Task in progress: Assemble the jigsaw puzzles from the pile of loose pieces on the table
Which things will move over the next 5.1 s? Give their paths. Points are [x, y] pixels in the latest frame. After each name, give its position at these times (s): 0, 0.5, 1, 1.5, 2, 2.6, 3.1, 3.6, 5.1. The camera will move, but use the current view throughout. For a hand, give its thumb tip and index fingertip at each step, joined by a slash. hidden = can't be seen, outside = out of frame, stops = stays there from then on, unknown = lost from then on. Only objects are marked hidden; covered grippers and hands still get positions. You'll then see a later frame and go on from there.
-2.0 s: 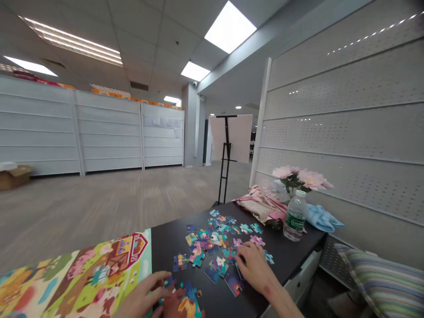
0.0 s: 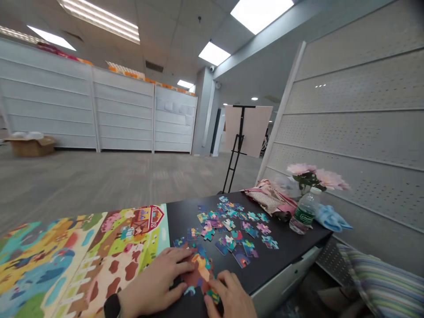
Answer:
navy patterned puzzle piece: hidden hidden hidden hidden hidden [205, 215] [199, 233] [200, 227] [200, 227]
left hand: [181, 287]/[200, 270] [211, 284]/[205, 259] [195, 265]/[202, 255] [198, 270]/[207, 262] [203, 275]/[206, 268] [200, 267]/[199, 262] [199, 276]/[197, 261] [196, 282]/[198, 260] [194, 270]/[197, 259]
right hand: [211, 299]/[207, 290] [234, 228]/[228, 228] [231, 206]/[232, 203] [225, 205]/[228, 204] [214, 216]/[209, 215] [206, 217]/[204, 214] [203, 233]/[198, 232] [215, 225]/[209, 225] [216, 216]/[206, 214]

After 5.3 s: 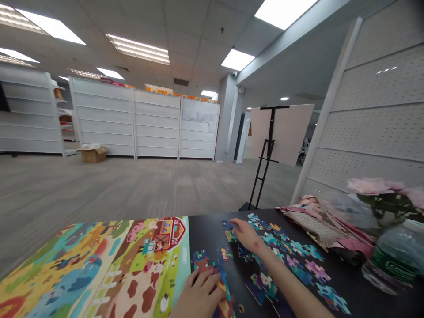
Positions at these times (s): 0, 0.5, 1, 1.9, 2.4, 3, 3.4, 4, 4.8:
dark blue puzzle piece: [227, 224] [218, 234] [197, 259] [202, 291] stops
left hand: [219, 303]/[224, 297] [228, 311]/[232, 307] [201, 265]/[203, 253] [203, 283]/[204, 283] [201, 281]/[201, 281] [194, 278]/[200, 277] [194, 279]/[200, 277] [197, 301]/[205, 283] [197, 307]/[207, 284]
right hand: [234, 229]/[228, 222] [219, 230]/[212, 227] [205, 259]/[205, 250] [215, 265]/[211, 263] [215, 265]/[211, 263] [214, 264]/[210, 264] stops

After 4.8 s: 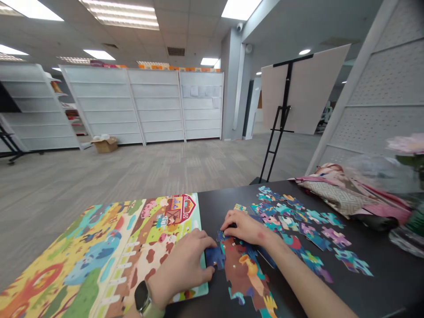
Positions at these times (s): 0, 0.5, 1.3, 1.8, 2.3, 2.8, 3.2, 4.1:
dark blue puzzle piece: [214, 257] [214, 257] [214, 260] [215, 260] [215, 256] [216, 260] [214, 256] [210, 218]
left hand: [211, 271]/[219, 252] [211, 270]/[219, 254] [212, 271]/[221, 260] [213, 272]/[227, 262] [212, 268]/[221, 251] [203, 252]/[210, 240] [210, 274]/[216, 247] [207, 236]/[211, 224]
right hand: [225, 232]/[220, 233] [225, 232]/[220, 233] [225, 233]/[220, 232] [225, 233]/[220, 233] [225, 233]/[220, 233] [238, 215]/[233, 213] [227, 239]/[225, 231] [255, 200]/[243, 198]

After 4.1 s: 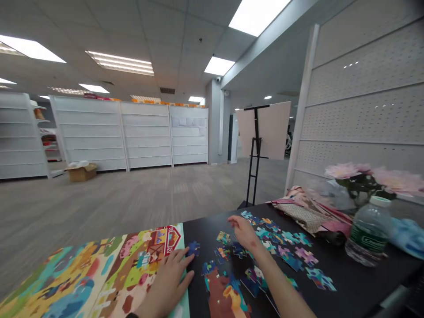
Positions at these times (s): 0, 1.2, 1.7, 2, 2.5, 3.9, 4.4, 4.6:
orange and blue puzzle piece: [223, 253] [223, 258] [219, 263] [218, 263] [220, 263] [212, 246] stops
blue and green puzzle piece: [239, 251] hidden hidden hidden hidden [232, 254] [212, 260] [211, 259]
left hand: [190, 269]/[195, 256] outside/[222, 297] outside/[222, 298] outside/[222, 298] [215, 309]/[219, 294] outside/[216, 293] [195, 287]/[200, 265] [200, 309]/[203, 268]
right hand: [236, 226]/[226, 224] [225, 255]/[223, 255] [222, 263]/[220, 260] [221, 267]/[220, 261] [220, 267]/[220, 262] [231, 252]/[227, 245] [212, 253]/[206, 254] [212, 253]/[206, 253]

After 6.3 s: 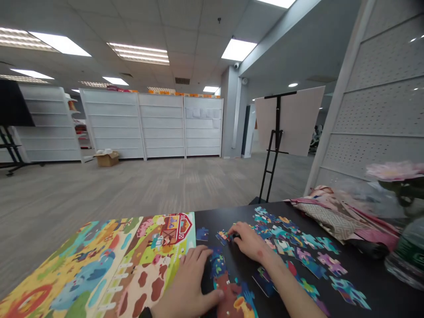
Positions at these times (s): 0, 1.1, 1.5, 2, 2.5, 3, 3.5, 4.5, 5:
dark blue puzzle piece: [202, 234] [201, 249] [203, 257] [204, 255] [204, 252] [206, 247] stops
left hand: [218, 292]/[214, 254] [198, 242]/[204, 241] [204, 248]/[212, 247] [207, 262]/[213, 253] [203, 254]/[211, 247] [203, 253]/[211, 248] [239, 317]/[239, 272] [223, 280]/[228, 262] [201, 259]/[209, 258]
right hand: [234, 239]/[226, 236] [221, 253]/[217, 247] [220, 258]/[215, 250] [221, 258]/[218, 250] [221, 258]/[219, 250] [239, 218]/[232, 214] [242, 236]/[229, 224] [299, 272]/[289, 256] [297, 293]/[283, 264]

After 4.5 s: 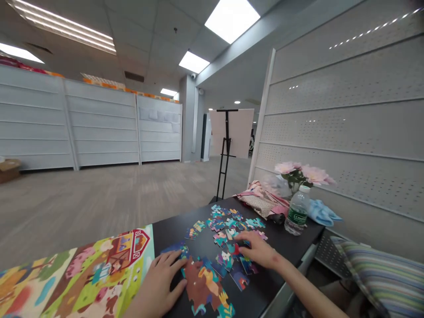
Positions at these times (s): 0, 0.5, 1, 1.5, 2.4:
purple and red puzzle edge piece: [240, 278] [240, 278] [240, 271] [174, 272] [250, 266]
left hand: [184, 279]/[188, 261] [161, 268]/[169, 263] [159, 278]/[171, 256] [161, 278]/[174, 258] [172, 290]/[181, 273]
right hand: [241, 247]/[235, 238] [240, 263]/[232, 246] [232, 271]/[229, 257] [172, 279]/[169, 276] [253, 270]/[248, 261]

